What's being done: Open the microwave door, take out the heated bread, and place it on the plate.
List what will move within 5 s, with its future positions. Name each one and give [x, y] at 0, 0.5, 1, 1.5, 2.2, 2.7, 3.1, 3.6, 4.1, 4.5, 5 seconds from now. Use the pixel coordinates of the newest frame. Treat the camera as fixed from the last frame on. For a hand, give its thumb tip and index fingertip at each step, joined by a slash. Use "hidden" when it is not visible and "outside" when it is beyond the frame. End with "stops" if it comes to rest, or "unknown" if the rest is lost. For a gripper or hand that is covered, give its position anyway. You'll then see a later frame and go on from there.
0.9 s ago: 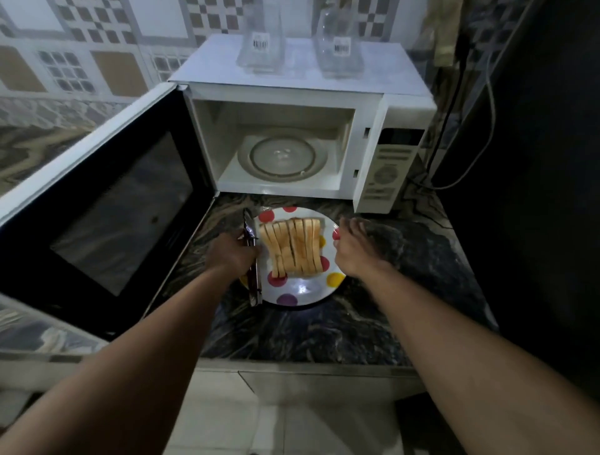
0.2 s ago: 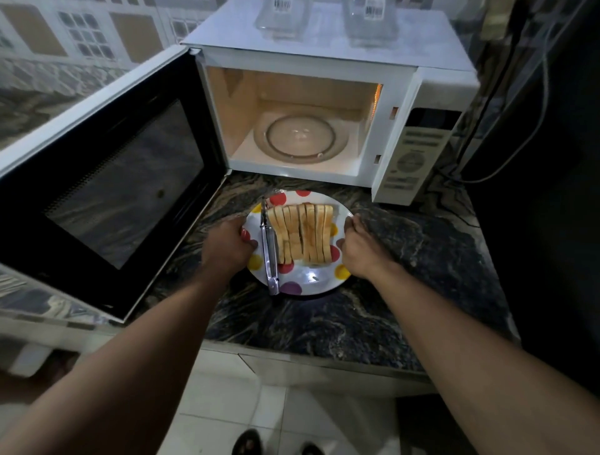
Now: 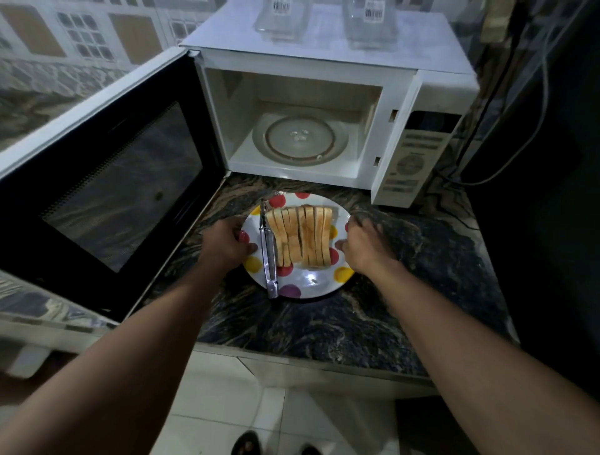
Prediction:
polka-dot plate with sliced bread: [298, 246] [297, 244] [308, 235] [296, 241] [214, 359] outside outside outside outside outside [30, 220]
metal tongs: [268, 251] [260, 246] [264, 235] [244, 240] [124, 367] outside outside outside outside outside outside
left hand: [256, 249]/[251, 228] [248, 237]/[240, 226] [254, 224]/[258, 209] [237, 233]/[236, 201] [102, 363]/[107, 300] outside outside outside outside outside outside
right hand: [338, 238]/[352, 217] [335, 243]/[349, 227] [349, 228]/[365, 198] [342, 237]/[348, 205] [289, 347]/[307, 280] outside/[106, 453] outside outside outside outside [54, 224]/[77, 206]

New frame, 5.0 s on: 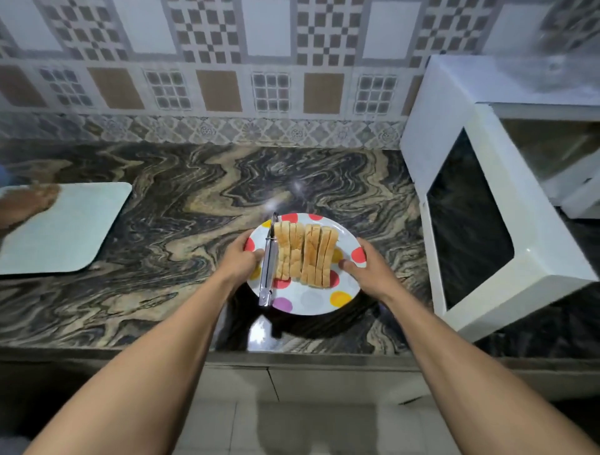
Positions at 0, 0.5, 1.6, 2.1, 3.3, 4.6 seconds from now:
polka-dot plate with sliced bread: [306, 264] [311, 260] [313, 250] stops
white microwave door with dark window: [483, 220] [483, 220] [484, 233] [511, 231] [538, 170] [526, 165]
left hand: [260, 253]/[261, 232] [273, 249]/[269, 234] [433, 160]/[440, 154] [562, 168]/[559, 147] outside outside
right hand: [340, 264]/[345, 246] [343, 257]/[359, 250] [467, 207]/[503, 155] outside outside outside

